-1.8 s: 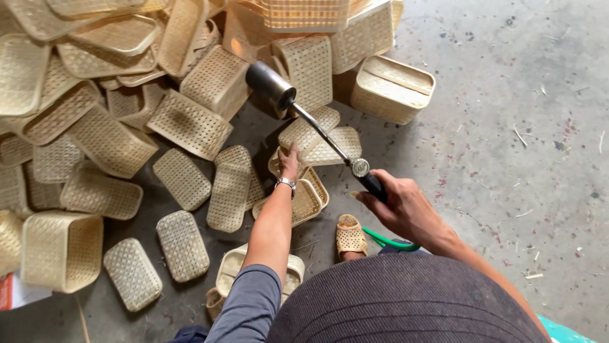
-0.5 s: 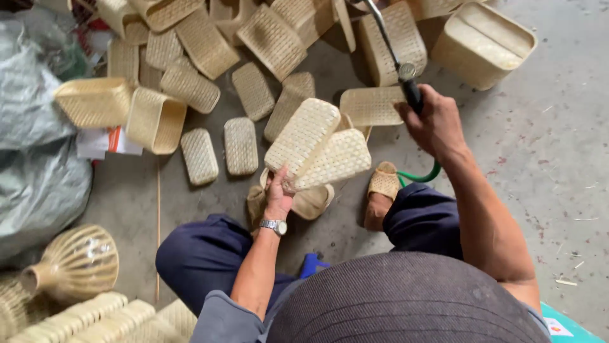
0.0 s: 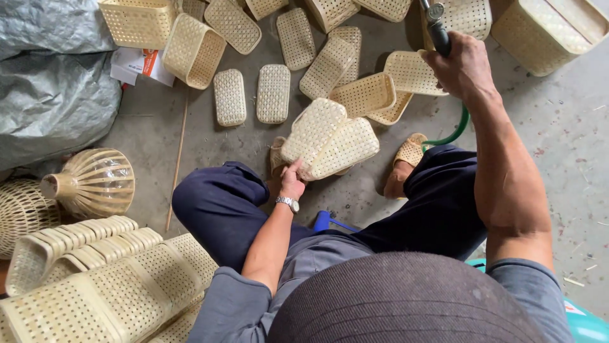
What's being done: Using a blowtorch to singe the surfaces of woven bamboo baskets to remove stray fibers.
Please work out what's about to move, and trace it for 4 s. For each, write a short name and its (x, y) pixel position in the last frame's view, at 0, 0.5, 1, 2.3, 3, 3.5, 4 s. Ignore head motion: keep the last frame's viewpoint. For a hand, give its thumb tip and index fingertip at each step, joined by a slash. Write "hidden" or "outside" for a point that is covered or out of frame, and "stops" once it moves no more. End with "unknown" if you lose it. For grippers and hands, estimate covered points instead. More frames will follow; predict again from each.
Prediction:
gas blowtorch with green hose: (434, 13) (439, 16) (437, 14) outside outside outside outside
pair of woven bamboo lids: (329, 139) (335, 129) (342, 135) (311, 130) stops
shallow woven bamboo lid: (363, 94) (363, 94) (363, 94) (371, 88) (404, 76) (431, 82) (443, 88)
shallow woven bamboo lid: (415, 73) (415, 73) (415, 73) (415, 73) (415, 73) (415, 73) (435, 98)
left hand: (300, 158)/(294, 152) (308, 150)/(300, 143) (320, 157)/(302, 158) (400, 120)/(397, 106) (421, 106)/(421, 104) (408, 82)/(391, 63) (420, 92)/(415, 93)
right hand: (423, 51)/(438, 53) (432, 58)/(444, 59) (430, 57)/(441, 59) (475, 59)/(490, 53) (489, 62)/(507, 49) (499, 65)/(517, 52) (495, 61)/(515, 45)

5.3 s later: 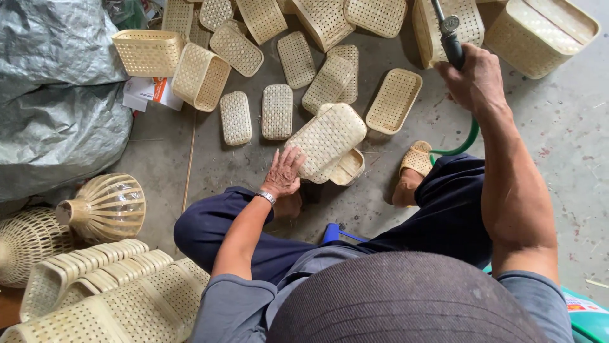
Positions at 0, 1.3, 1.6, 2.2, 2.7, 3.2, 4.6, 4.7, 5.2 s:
gas blowtorch with green hose: (445, 23) (447, 24) (441, 23) (432, 23) (433, 23) (440, 26) (390, 48) (377, 61) (354, 101)
shallow woven bamboo lid: (329, 150) (328, 147) (303, 100) (303, 100) (303, 100) (303, 100) hidden hidden hidden
shallow woven bamboo lid: (327, 137) (332, 140) (309, 111) stops
shallow woven bamboo lid: (394, 100) (394, 100) (394, 100) (394, 100) (394, 100) (376, 131) (304, 105) stops
left hand: (298, 180)/(304, 155) (309, 129)/(292, 113) (370, 201)/(359, 201) (353, 177)/(348, 168) (380, 156)/(383, 140) (370, 167)/(372, 164) (269, 120)/(272, 119) (272, 119)/(275, 119) (269, 113)/(262, 110)
right hand: (439, 63)/(449, 61) (442, 69)/(463, 76) (438, 70)/(458, 76) (435, 72)/(454, 74) (441, 79)/(456, 67) (447, 80)/(467, 60) (406, 91)/(420, 82) (397, 100)/(406, 90) (377, 126)/(390, 118)

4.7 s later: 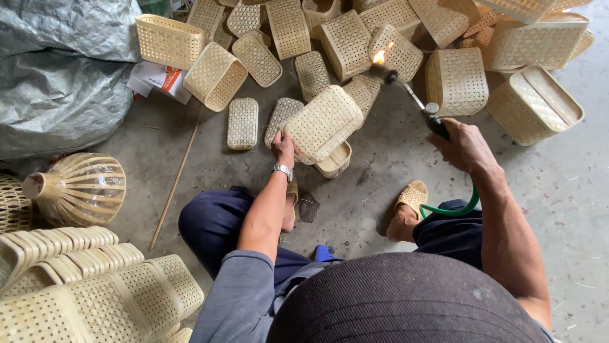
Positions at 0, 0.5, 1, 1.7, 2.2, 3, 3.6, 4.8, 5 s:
gas blowtorch with green hose: (416, 98) (383, 129) (385, 123) (355, 104) (314, 131) (323, 153) (354, 157) (354, 128) (358, 118)
left hand: (285, 129)/(286, 130) (284, 122)/(276, 118) (254, 91)/(249, 78) (265, 91)/(260, 81) (287, 105)/(287, 107) (286, 107)/(283, 104) (282, 105)/(279, 103) stops
right hand: (428, 138)/(436, 131) (401, 158)/(414, 153) (407, 152)/(418, 147) (378, 125)/(390, 117) (342, 143)/(352, 139) (352, 173)/(358, 162) (377, 179)/(386, 172) (374, 152)/(385, 146) (377, 147)/(388, 141)

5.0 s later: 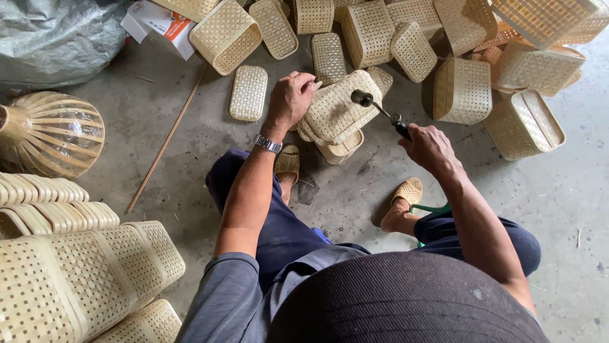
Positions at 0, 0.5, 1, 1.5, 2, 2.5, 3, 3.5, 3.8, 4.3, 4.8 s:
gas blowtorch with green hose: (384, 111) (404, 125) (407, 94) (374, 79) (366, 68) (334, 95) (359, 118) (387, 99) (408, 122) (420, 128) (427, 108)
shallow woven bamboo lid: (343, 105) (343, 105) (343, 105) (343, 105) (343, 105) (343, 105) (343, 105) (345, 110) (342, 109) (343, 109) (331, 94)
left hand: (315, 82)/(313, 78) (315, 81)/(312, 76) (312, 82)/(309, 75) (310, 81)/(305, 76) (304, 81)/(299, 77) (306, 81)/(299, 80) (302, 83)/(299, 78) (335, 153)/(311, 113) (341, 153)/(316, 107) (338, 143)/(315, 98) (296, 116)/(311, 116)
right hand: (399, 143)/(410, 140) (421, 152)/(432, 154) (427, 118)/(434, 120) (394, 97)/(409, 91) (380, 77)/(399, 78) (355, 107)/(370, 104) (385, 140)/(395, 134) (401, 129)/(409, 124) (419, 153)/(430, 149) (436, 161)/(438, 158) (450, 148)/(447, 139)

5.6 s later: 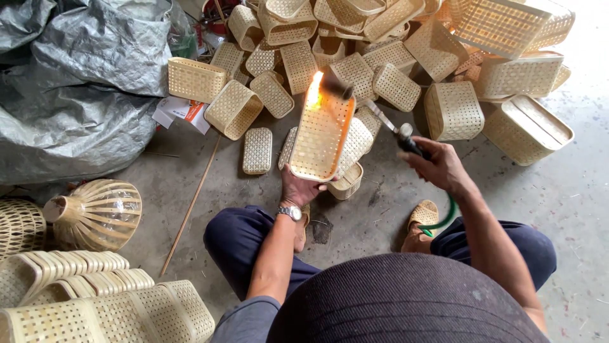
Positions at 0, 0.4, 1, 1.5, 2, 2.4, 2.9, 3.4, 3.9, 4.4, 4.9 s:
gas blowtorch with green hose: (381, 115) (390, 81) (340, 106) (367, 140) (333, 154) (333, 153) (356, 143) (335, 141) (366, 158) (396, 151) (356, 143)
shallow woven bamboo lid: (321, 133) (352, 151) (352, 176) (304, 140) (304, 130) (285, 127) (280, 125) (290, 128) (280, 125) (284, 134) (307, 151)
left hand: (284, 160)/(324, 153) (309, 181)/(352, 175) (322, 145)/(319, 151) (272, 144)/(274, 139) (268, 150)/(269, 140) (258, 151)/(257, 144) (250, 153)/(249, 146) (257, 155)/(258, 147) (244, 149)/(249, 146) (238, 125)/(243, 122) (274, 137)/(278, 134)
right hand: (401, 157)/(404, 147) (378, 136)/(390, 131) (365, 153)/(370, 138) (396, 170)/(402, 173) (366, 178)/(371, 176) (357, 184)/(368, 182) (375, 174)/(383, 175) (358, 171)/(364, 169) (392, 191)/(391, 183) (423, 182)/(429, 193) (386, 170)/(388, 169)

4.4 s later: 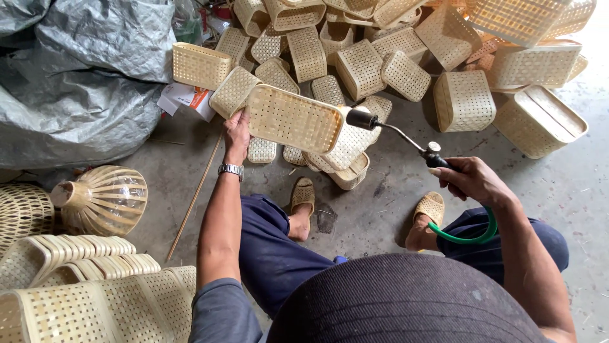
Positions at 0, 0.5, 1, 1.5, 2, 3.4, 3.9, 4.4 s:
gas blowtorch with green hose: (407, 139) (367, 129) (366, 119) (378, 88) (394, 91) (397, 120) (382, 108) (374, 106)
shallow woven bamboo lid: (294, 118) (316, 136) (280, 108) (211, 186) (195, 232) (199, 221) stops
left hand: (248, 107)/(253, 105) (283, 121)/(287, 119) (257, 129)/(260, 127) (221, 201)/(230, 205) (248, 239)/(232, 240) (329, 167)/(323, 155) (328, 170)/(325, 155) (322, 160)/(319, 153)
right hand: (434, 172)/(439, 183) (397, 157)/(398, 157) (397, 154)/(399, 150) (407, 129)/(416, 133) (425, 129)/(439, 137) (412, 141)/(423, 138) (399, 122)/(406, 123) (387, 117)/(402, 118)

